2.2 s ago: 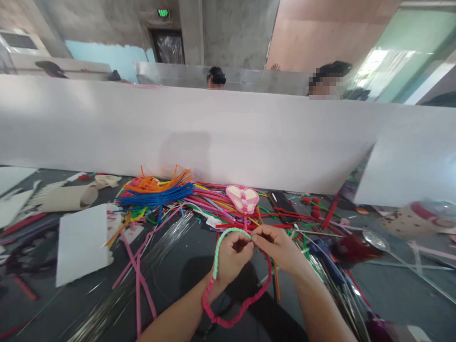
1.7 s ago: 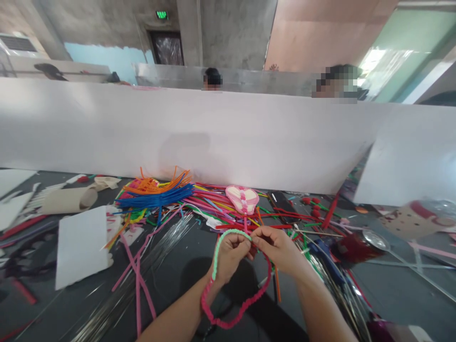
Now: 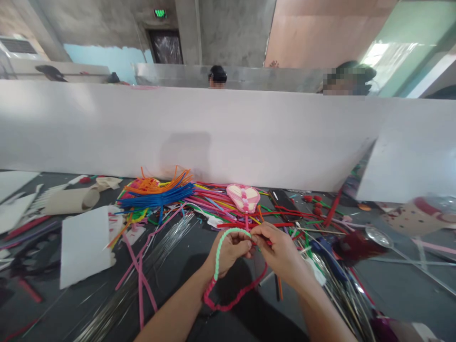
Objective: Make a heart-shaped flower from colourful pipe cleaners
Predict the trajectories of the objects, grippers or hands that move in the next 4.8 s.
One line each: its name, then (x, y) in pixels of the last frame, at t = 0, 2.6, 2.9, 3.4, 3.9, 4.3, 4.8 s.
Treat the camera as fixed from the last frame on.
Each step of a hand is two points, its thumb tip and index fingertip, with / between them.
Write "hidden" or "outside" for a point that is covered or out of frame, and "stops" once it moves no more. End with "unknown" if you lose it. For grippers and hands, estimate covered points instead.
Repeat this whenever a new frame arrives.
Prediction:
pink and mint pipe cleaner heart loop: (236, 269) (208, 245) (214, 257) (216, 255) (220, 251) (210, 241) (204, 235)
orange pipe cleaner: (278, 276) (278, 276) (278, 276) (278, 276) (278, 276) (278, 276) (280, 256)
left hand: (256, 243)/(254, 243) (211, 285)/(210, 277) (221, 297)/(220, 286) (216, 284)/(218, 284) (225, 313)/(224, 296) (224, 302)/(220, 293) (219, 292)/(215, 283)

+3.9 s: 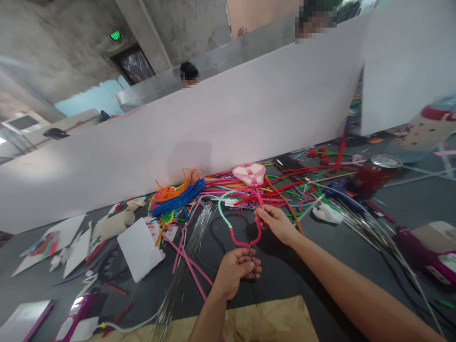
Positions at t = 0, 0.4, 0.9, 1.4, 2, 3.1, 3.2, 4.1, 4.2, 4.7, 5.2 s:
pink and mint pipe cleaner heart loop: (239, 220) (229, 216) (222, 213) (224, 214) (237, 203) (247, 205) (246, 206) (264, 209) (263, 209) (258, 208) (263, 210)
orange pipe cleaner: (287, 202) (287, 202) (290, 208) (296, 218) (285, 246) (285, 236) (287, 237) (294, 239) stops
left hand: (257, 262)/(254, 253) (254, 256)/(250, 252) (247, 249)/(243, 246) (245, 249)/(243, 246) (254, 243)/(251, 237) (246, 234)/(246, 240) (246, 235)/(247, 241) (255, 239)/(255, 241) stops
right hand: (257, 209)/(257, 217) (261, 205)/(254, 210) (268, 186)/(268, 183) (278, 189)/(271, 190) (268, 243)/(253, 238) (267, 243)/(254, 238) (267, 243)/(254, 239) (260, 240)/(255, 244) (260, 240)/(255, 243) (260, 242)/(256, 244) (261, 241)/(261, 249)

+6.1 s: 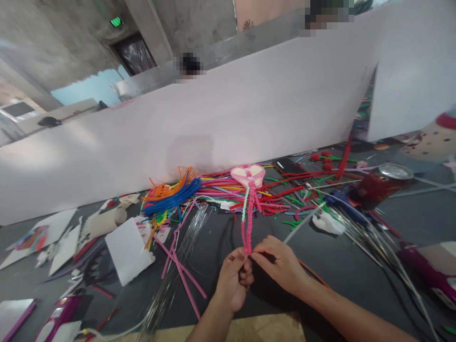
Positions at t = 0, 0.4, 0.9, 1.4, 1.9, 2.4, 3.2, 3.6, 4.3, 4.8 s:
pink and mint pipe cleaner heart loop: (248, 218) (250, 218) (250, 217) (255, 219) (242, 217) (242, 218) (234, 219) stops
orange pipe cleaner: (294, 258) (297, 256) (308, 260) (309, 252) (306, 248) (304, 246) (298, 256) (301, 258) (303, 263) (311, 274)
left hand: (245, 251)/(243, 262) (247, 250)/(243, 256) (250, 250)/(250, 258) (252, 252)/(252, 258) (249, 249)/(250, 257) (248, 248)/(248, 251) (247, 251)/(246, 255) (248, 251)/(246, 253) (249, 253)/(246, 254) (251, 255)/(248, 256)

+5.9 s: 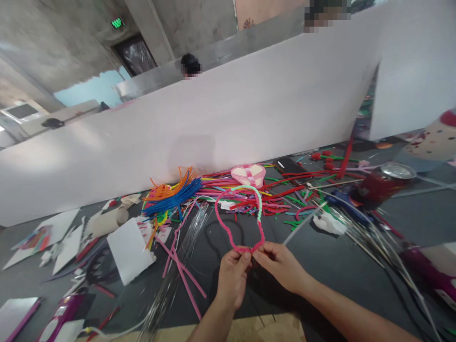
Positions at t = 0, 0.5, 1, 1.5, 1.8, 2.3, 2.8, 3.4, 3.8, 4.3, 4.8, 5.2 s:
pink and mint pipe cleaner heart loop: (240, 219) (239, 220) (239, 222) (225, 224) (220, 226) (227, 227) (225, 230) (222, 226) stops
orange pipe cleaner: (255, 254) (253, 258) (253, 263) (255, 260) (306, 259) (306, 254) (276, 284) (302, 260) (299, 257) (305, 251) (274, 284) (275, 284)
left hand: (251, 253)/(250, 254) (250, 255)/(247, 254) (252, 259)/(251, 258) (249, 253)/(247, 255) (252, 255)/(252, 257) (249, 253)/(247, 262) (250, 258)/(249, 261) (252, 257)/(246, 251) (249, 252)/(242, 242) (251, 252)/(248, 251) (250, 260)/(243, 254) (249, 259)/(240, 248)
right hand: (254, 253)/(258, 265) (251, 253)/(256, 266) (252, 260)/(256, 274) (253, 258)/(254, 269) (256, 255)/(255, 260) (258, 254)/(255, 259) (254, 254)/(254, 273) (261, 253)/(259, 259) (258, 257)/(260, 266) (258, 252)/(257, 259) (255, 257)/(258, 272) (254, 255)/(254, 271)

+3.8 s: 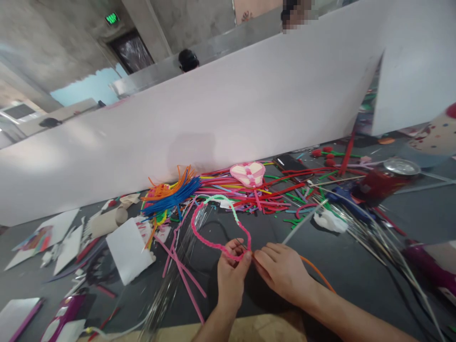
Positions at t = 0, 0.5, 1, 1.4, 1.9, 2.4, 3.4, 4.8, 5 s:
orange pipe cleaner: (299, 256) (305, 250) (273, 284) (274, 284) (277, 286) (278, 287) (310, 260) (250, 262) (250, 258)
left hand: (249, 251)/(241, 241) (250, 252)/(248, 250) (249, 261)/(242, 254) (248, 259)/(239, 248) (250, 259)/(238, 244) (249, 259)/(238, 247) (252, 255)/(244, 245) (247, 259)/(241, 254) (248, 257)/(241, 249)
right hand: (257, 257)/(260, 265) (258, 252)/(257, 259) (255, 257)/(258, 272) (253, 255)/(253, 271) (254, 253)/(258, 268) (254, 254)/(258, 267) (256, 254)/(253, 252) (251, 259)/(253, 276) (253, 254)/(256, 269)

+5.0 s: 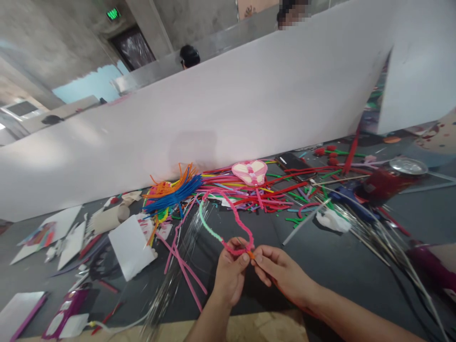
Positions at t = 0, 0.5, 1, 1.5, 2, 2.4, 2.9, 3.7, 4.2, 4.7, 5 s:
orange pipe cleaner: (252, 256) (258, 253) (255, 254) (253, 258) (296, 303) (294, 291) (299, 297) (289, 300) (255, 252) (253, 255) (252, 258)
right hand: (255, 253)/(257, 268) (259, 255)/(256, 259) (258, 254)/(257, 257) (253, 253)/(256, 266) (256, 253)/(258, 266) (258, 254)/(258, 261) (255, 257)/(254, 265) (254, 254)/(257, 269) (257, 254)/(258, 261) (258, 256)/(257, 260) (252, 255)/(257, 267)

